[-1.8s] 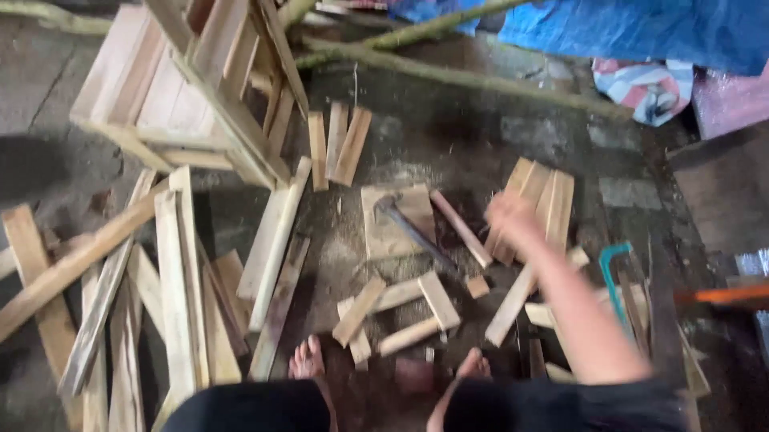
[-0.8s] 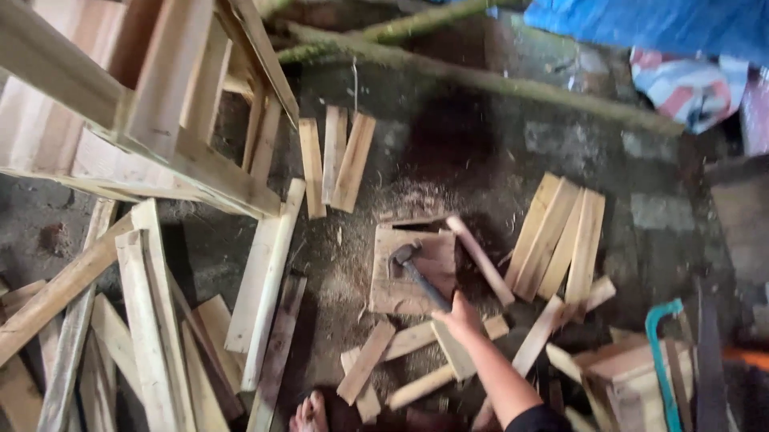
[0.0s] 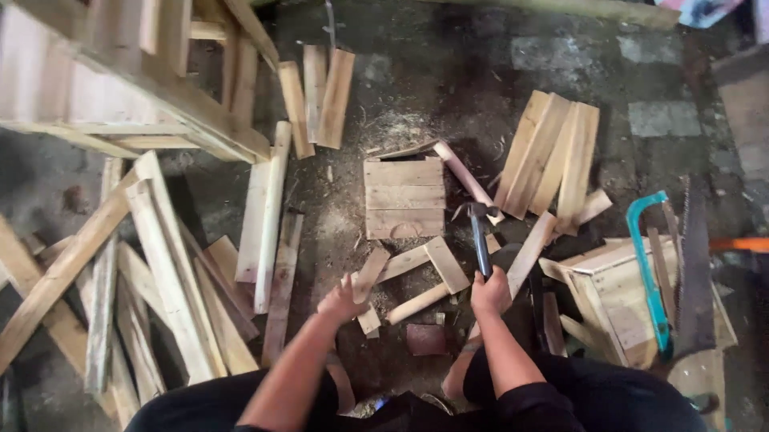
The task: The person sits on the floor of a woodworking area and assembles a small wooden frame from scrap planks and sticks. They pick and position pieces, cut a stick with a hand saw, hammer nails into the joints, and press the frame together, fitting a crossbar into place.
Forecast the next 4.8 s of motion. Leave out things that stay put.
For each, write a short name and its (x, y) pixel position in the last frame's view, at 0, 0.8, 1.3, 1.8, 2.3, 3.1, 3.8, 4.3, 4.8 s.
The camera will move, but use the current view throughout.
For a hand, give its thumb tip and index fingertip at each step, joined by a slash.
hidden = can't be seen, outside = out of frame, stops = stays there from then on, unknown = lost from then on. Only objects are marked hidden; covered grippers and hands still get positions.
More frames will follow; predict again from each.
claw hammer with dark handle: (481, 244) (485, 266) stops
short flat wooden plank: (369, 276) (327, 265) (345, 265) (393, 281) (381, 274) (358, 281) (365, 275) (383, 289) (360, 272)
small wooden frame with round crossbar: (411, 282) (399, 283) (396, 296) (397, 303) stops
left hand: (365, 303)/(351, 279) (323, 284)/(320, 280) (345, 297)/(346, 285) (354, 302)/(352, 295) (336, 280)/(336, 272) (313, 273)/(312, 266) (324, 278)/(325, 275) (371, 316)/(363, 284) (359, 289)/(360, 301)
right hand: (477, 271)/(489, 268) (449, 291)/(458, 280) (446, 278)/(445, 279) (433, 247)/(432, 240) (433, 245)/(433, 250) (410, 274)/(412, 283) (407, 273)/(409, 272) (404, 278)/(403, 277) (498, 291)/(499, 287)

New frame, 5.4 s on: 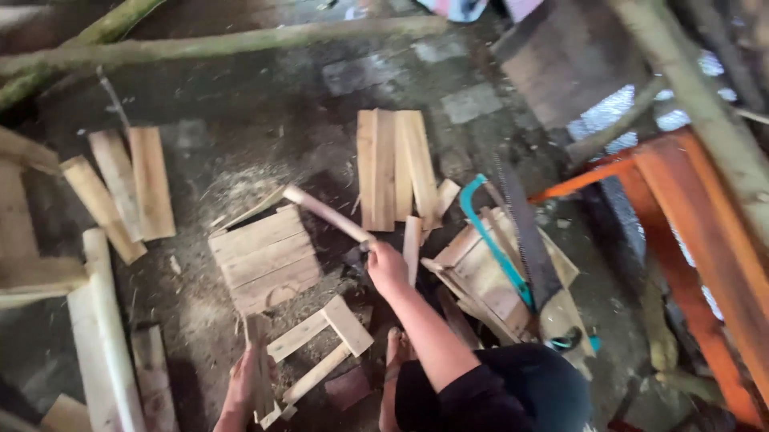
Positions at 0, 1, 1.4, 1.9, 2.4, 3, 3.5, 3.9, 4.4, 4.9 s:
short flat wooden plank: (257, 362) (266, 371) (253, 365) (224, 322) (238, 327) (225, 281) (221, 279) (220, 282) (227, 289) (229, 267)
hand saw with wooden handle: (537, 262) (532, 248) (591, 229) (524, 199) (277, 295) (268, 263) (263, 260) (257, 259) (260, 258) (392, 201)
left hand: (254, 343)/(272, 362) (259, 361)/(269, 351) (249, 361)/(256, 350) (263, 339)/(231, 323) (251, 308)/(240, 302) (249, 268)/(227, 253) (243, 262)/(227, 247) (240, 274)/(225, 256) (235, 274)/(230, 275) (245, 270)/(231, 251)
right hand: (377, 258)/(377, 253) (535, 292)/(555, 286) (595, 284)/(613, 284) (521, 322)/(536, 277) (340, 346)/(325, 306) (329, 308)/(309, 277) (322, 303)/(302, 274) (321, 300)/(294, 274) (322, 297)/(300, 268) (409, 235)/(412, 211)

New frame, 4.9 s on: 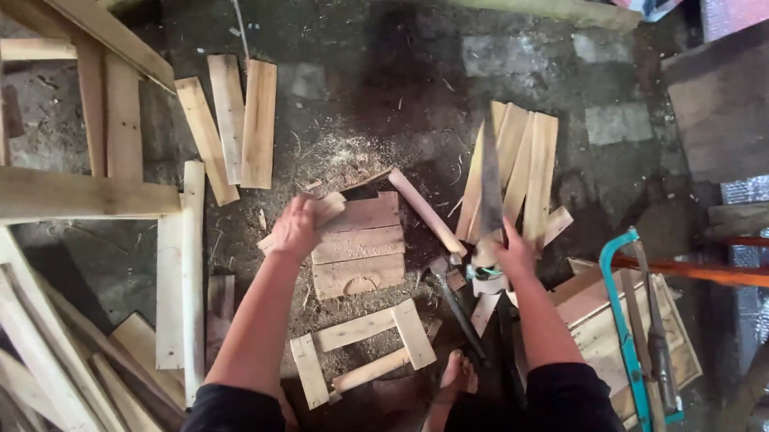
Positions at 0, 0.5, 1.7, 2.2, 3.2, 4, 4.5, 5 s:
short flat wooden plank: (303, 223) (296, 229) (245, 287) (200, 348) (265, 308) (273, 273) (256, 271) (245, 293)
small square slatted wooden box: (358, 245) (356, 251) (353, 275) stops
long pale round stick: (193, 282) (193, 282) (193, 282) (195, 298) (371, 262) (337, 256) stops
curved billhook knife: hidden hidden hidden hidden hidden hidden (530, 360) (503, 349)
long mottled wooden pole: hidden hidden hidden hidden hidden (612, 375) (675, 382) outside
left hand: (317, 231)/(309, 207) (313, 247)/(296, 243) (260, 301)/(254, 302) (203, 351)/(196, 348) (273, 312)/(270, 293) (271, 288)/(278, 261) (263, 279)/(264, 258) (234, 255)/(262, 259)
right hand: (493, 243)/(504, 218) (393, 251)/(393, 239) (527, 283)/(520, 250) (558, 303)/(549, 273) (559, 326)/(552, 290) (623, 380)/(622, 364) (658, 370)/(668, 360) (487, 362)/(488, 351)

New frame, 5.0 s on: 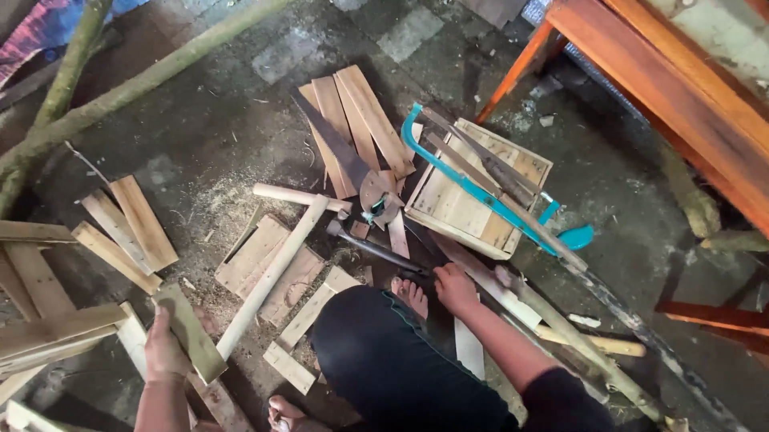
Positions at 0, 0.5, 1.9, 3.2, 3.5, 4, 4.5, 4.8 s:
short flat wooden plank: (189, 332) (193, 343) (229, 338) (264, 359) (270, 361) (260, 369) (249, 378) (248, 386)
curved billhook knife: (442, 264) (443, 256) (423, 272) (281, 360) (289, 343) (285, 339) (278, 362) (281, 366)
left hand: (161, 309)/(190, 304) (149, 316)/(178, 301) (254, 324)/(263, 323) (274, 337)/(280, 319) (297, 330)/(292, 316) (287, 334)/(283, 334) (260, 346)/(270, 348) (263, 349)/(273, 348)
right hand: (439, 282)/(436, 274) (453, 275)/(455, 265) (419, 340)/(365, 286) (284, 382)/(262, 318) (285, 356)/(276, 321) (281, 357)/(274, 325) (276, 385)/(252, 332) (276, 385)/(249, 339)

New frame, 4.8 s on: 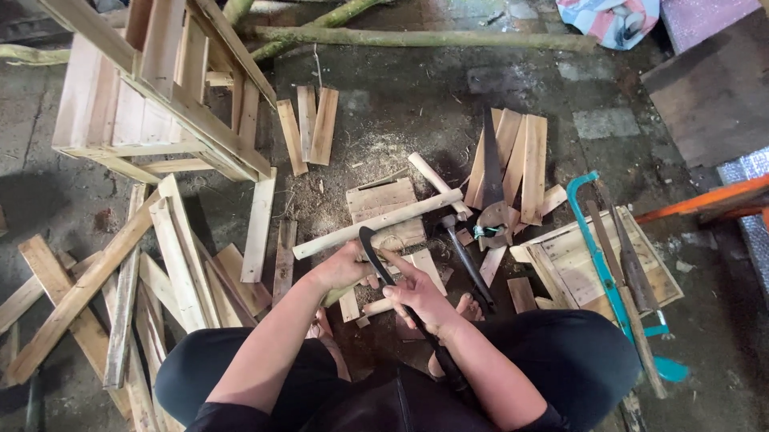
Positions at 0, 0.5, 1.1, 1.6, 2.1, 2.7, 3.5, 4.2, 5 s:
short flat wooden plank: (348, 281) (351, 284) (354, 289) (349, 300) (351, 261) (342, 257) (349, 247) (358, 253) (353, 248)
curved billhook knife: (389, 282) (386, 279) (400, 271) (390, 282) (383, 287) (438, 278) (405, 255) (385, 242) (380, 241)
left hand: (375, 264)/(381, 270) (379, 287)/(370, 288) (373, 281)/(391, 257) (381, 281)/(384, 279) (372, 278)/(372, 275) (352, 265)/(347, 263) (356, 253)/(351, 249) stops
right hand: (383, 290)/(381, 248) (379, 282)/(385, 272) (400, 281)/(389, 255) (386, 293)/(383, 254) (375, 299)/(380, 255) (435, 321)/(436, 280) (602, 111)/(589, 132) (393, 256)/(395, 249) (388, 257)/(396, 257)

